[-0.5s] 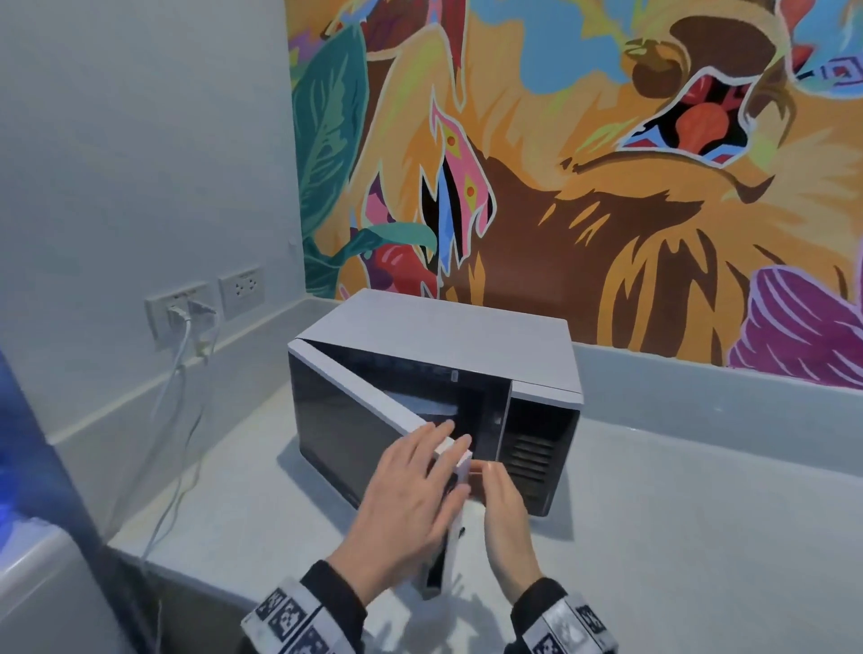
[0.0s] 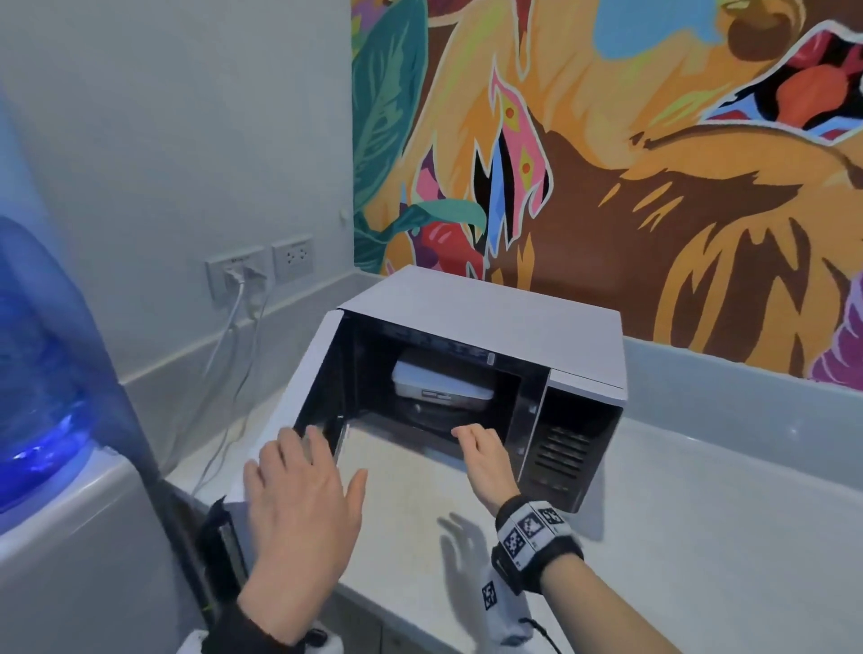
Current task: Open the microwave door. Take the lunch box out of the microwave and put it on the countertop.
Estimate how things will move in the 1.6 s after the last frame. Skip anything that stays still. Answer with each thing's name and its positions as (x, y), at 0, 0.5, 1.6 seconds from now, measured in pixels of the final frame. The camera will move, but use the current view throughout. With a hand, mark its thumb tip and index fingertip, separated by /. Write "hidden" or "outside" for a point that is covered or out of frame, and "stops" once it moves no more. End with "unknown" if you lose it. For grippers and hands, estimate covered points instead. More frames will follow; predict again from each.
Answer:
microwave door: (290, 432) (238, 430) (238, 430)
white lunch box: (444, 382) (438, 366) (425, 365)
left hand: (353, 490)/(303, 460) (394, 430)/(392, 407) (391, 365)/(375, 374)
right hand: (464, 430)/(452, 444) (474, 402)/(473, 399) (472, 383)/(468, 382)

